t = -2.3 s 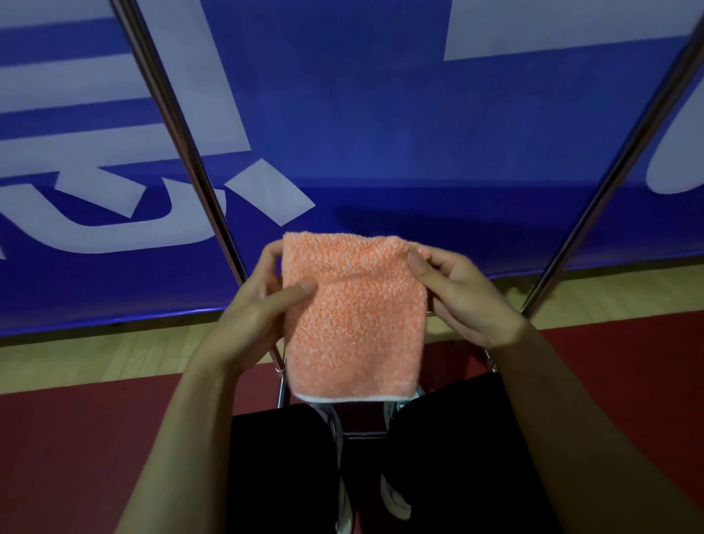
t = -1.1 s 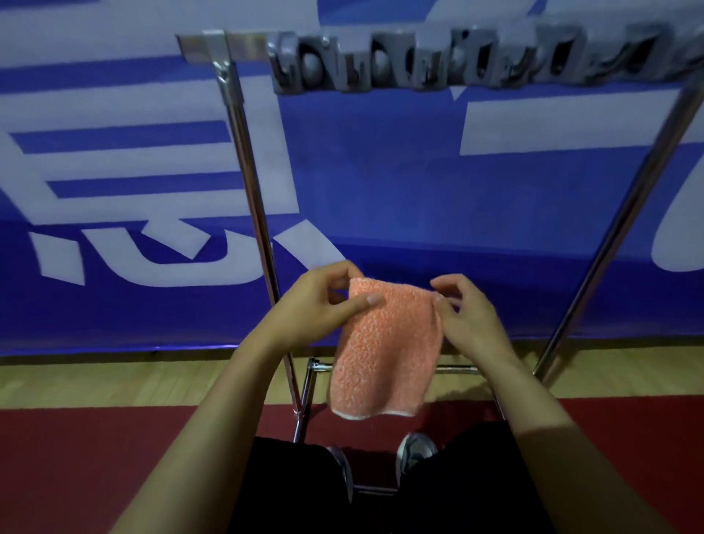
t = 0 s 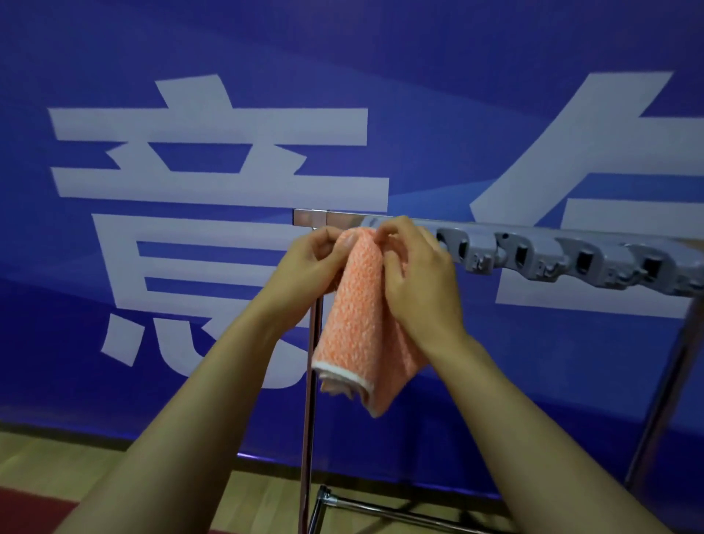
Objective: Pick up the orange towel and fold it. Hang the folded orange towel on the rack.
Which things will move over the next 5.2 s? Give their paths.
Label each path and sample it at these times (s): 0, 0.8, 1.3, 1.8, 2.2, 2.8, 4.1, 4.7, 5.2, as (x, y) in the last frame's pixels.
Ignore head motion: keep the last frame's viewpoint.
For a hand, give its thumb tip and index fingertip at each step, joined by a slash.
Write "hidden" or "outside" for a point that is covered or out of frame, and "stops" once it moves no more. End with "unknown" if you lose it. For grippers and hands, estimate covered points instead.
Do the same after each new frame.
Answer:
yellow towel: hidden hidden hidden hidden hidden hidden outside outside (540, 532)
left hand: (353, 238)/(360, 247) (352, 232)/(342, 231) (358, 290)/(367, 296) (360, 307)/(375, 314) (344, 320)/(358, 321) (325, 407)/(347, 416) outside outside outside/(494, 466)
right hand: (389, 245)/(377, 237) (378, 249)/(357, 232) (349, 257)/(361, 238) (345, 251)/(355, 243) (347, 252)/(357, 229) (384, 292)/(397, 256) outside outside (563, 468)/(524, 461)

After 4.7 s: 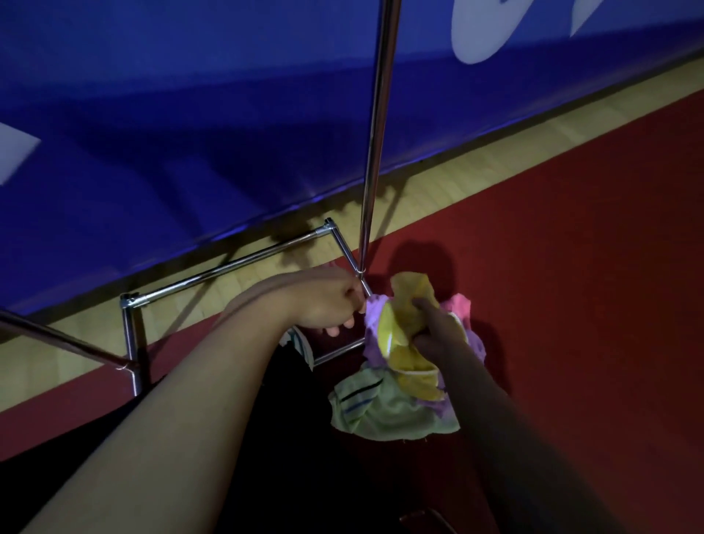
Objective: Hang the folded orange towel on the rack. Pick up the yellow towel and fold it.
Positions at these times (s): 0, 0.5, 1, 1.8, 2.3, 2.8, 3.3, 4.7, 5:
yellow towel: (409, 336) (244, 230) (25, 341) (47, 300) (10, 359) (113, 361) (119, 312) (102, 338) (89, 325)
left hand: (357, 292)/(363, 310) (229, 269)/(175, 173) (32, 328)/(43, 304) outside outside (12, 371)/outside outside outside outside
right hand: (406, 303)/(404, 308) (248, 118)/(202, 139) (13, 195)/(25, 196) (156, 141)/(123, 178) (130, 191)/(116, 292) (166, 215)/(138, 209) (216, 166)/(201, 145) (207, 184)/(196, 184) (214, 179)/(191, 168)

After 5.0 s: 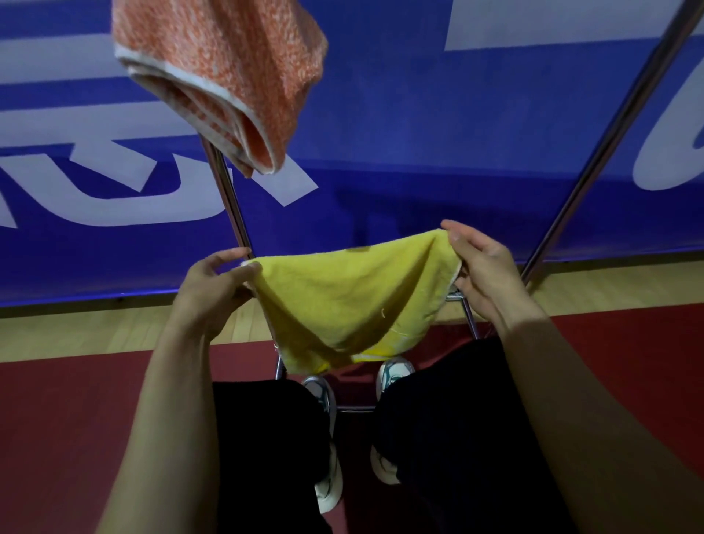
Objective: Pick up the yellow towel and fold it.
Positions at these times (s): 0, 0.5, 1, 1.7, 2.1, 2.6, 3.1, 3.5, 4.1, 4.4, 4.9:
yellow towel: (352, 299) (377, 305) (383, 309) (347, 296) (350, 318) (359, 329) (345, 317) (337, 311) (339, 333) (359, 333) (342, 330)
left hand: (258, 266)/(254, 256) (259, 311)/(265, 305) (302, 286)/(309, 280) (224, 237)/(223, 238) (231, 241)/(246, 241) (374, 289)/(364, 266) (331, 255)/(339, 269) (320, 241)/(325, 265) (280, 255)/(278, 288) (345, 257)/(340, 289) (330, 262)/(342, 276)
right hand: (449, 236)/(439, 227) (465, 236)/(454, 221) (473, 233)/(464, 217) (454, 253)/(450, 250) (440, 253)/(441, 255) (397, 244)/(378, 239) (345, 283)/(345, 281) (351, 314)/(364, 309) (370, 271)/(380, 293) (360, 269)/(379, 293) (378, 261)/(385, 292)

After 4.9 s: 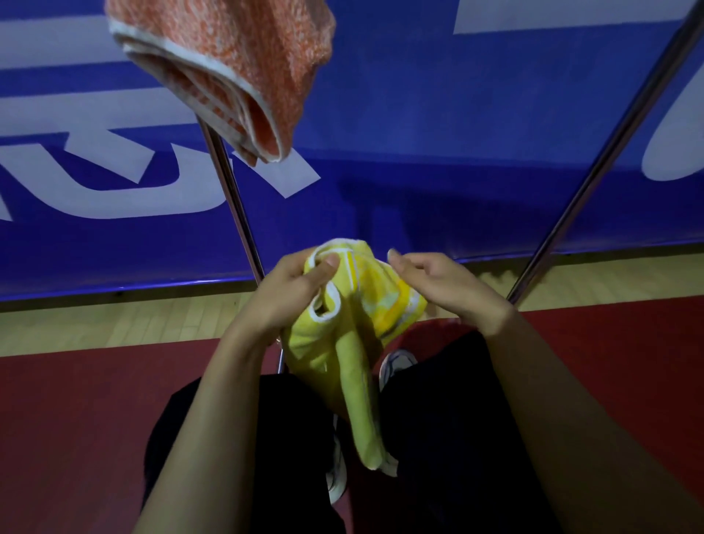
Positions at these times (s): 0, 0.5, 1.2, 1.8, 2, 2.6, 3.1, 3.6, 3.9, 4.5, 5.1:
yellow towel: (350, 325) (378, 330) (375, 338) (374, 325) (372, 332) (373, 345) (403, 308) (407, 313) (402, 292) (391, 331) (352, 326)
left hand: (337, 255)/(349, 270) (385, 275)/(398, 282) (357, 264)/(348, 286) (372, 270)/(380, 280) (371, 270)/(381, 283) (377, 294)/(367, 294) (329, 335)/(327, 328) (301, 334)/(313, 334) (286, 293)/(310, 297) (387, 292)/(386, 277) (326, 233)/(329, 254)
right hand: (386, 254)/(393, 286) (388, 250)/(379, 247) (401, 241)/(391, 252) (376, 262)/(380, 265) (373, 266)/(378, 266) (376, 268)/(379, 273) (468, 204)/(455, 223) (507, 216)/(501, 230) (520, 211)/(511, 229) (382, 257)/(387, 264) (374, 310)/(375, 302)

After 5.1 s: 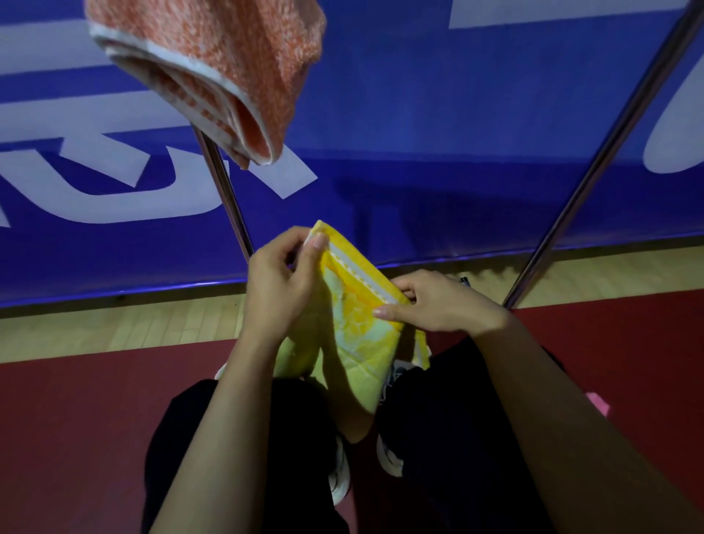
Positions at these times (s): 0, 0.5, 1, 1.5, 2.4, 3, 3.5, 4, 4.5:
yellow towel: (350, 328) (332, 303) (370, 313) (389, 319) (377, 334) (366, 343) (359, 348) (360, 323) (387, 356)
left hand: (321, 235)/(325, 256) (242, 226)/(256, 252) (319, 246)/(318, 264) (400, 278)/(399, 273) (377, 254)/(385, 268) (359, 270)/(368, 266) (376, 274)/(376, 261) (364, 278)/(357, 264) (378, 302)/(388, 319)
right hand: (372, 311)/(373, 303) (410, 309)/(434, 320) (403, 253)/(408, 285) (398, 254)/(398, 258) (385, 266)/(386, 245) (371, 282)/(373, 277) (368, 274)/(377, 265) (362, 257)/(366, 262) (400, 207)/(398, 201)

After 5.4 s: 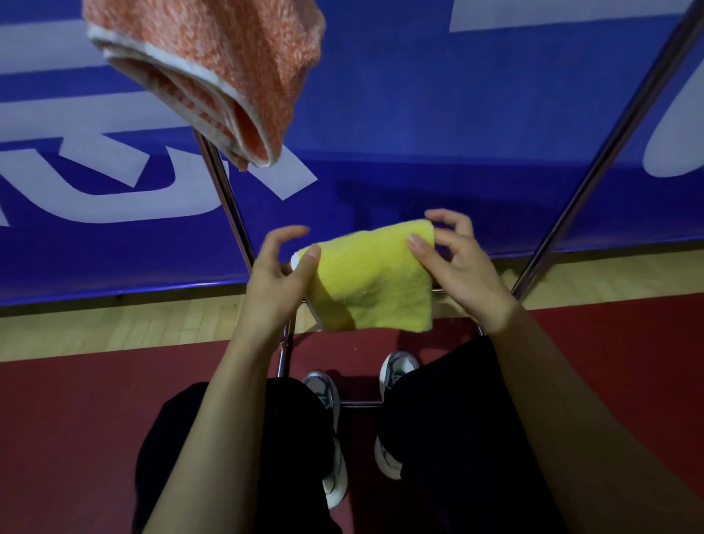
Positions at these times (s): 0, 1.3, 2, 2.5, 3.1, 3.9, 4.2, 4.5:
yellow towel: (371, 279) (380, 300) (350, 295) (364, 311) (414, 344) (404, 334) (411, 339) (389, 318)
left hand: (319, 246)/(311, 233) (355, 300)/(352, 280) (329, 262)/(333, 265) (341, 278)/(350, 274) (404, 292)/(411, 292) (382, 327)/(381, 367) (353, 323)/(361, 328) (358, 273)/(373, 262)
right hand: (409, 239)/(402, 245) (391, 247)/(385, 229) (370, 288)/(371, 266) (386, 276)/(391, 261) (379, 257)/(383, 255) (348, 289)/(375, 282) (344, 327)/(365, 309) (375, 280)/(368, 279)

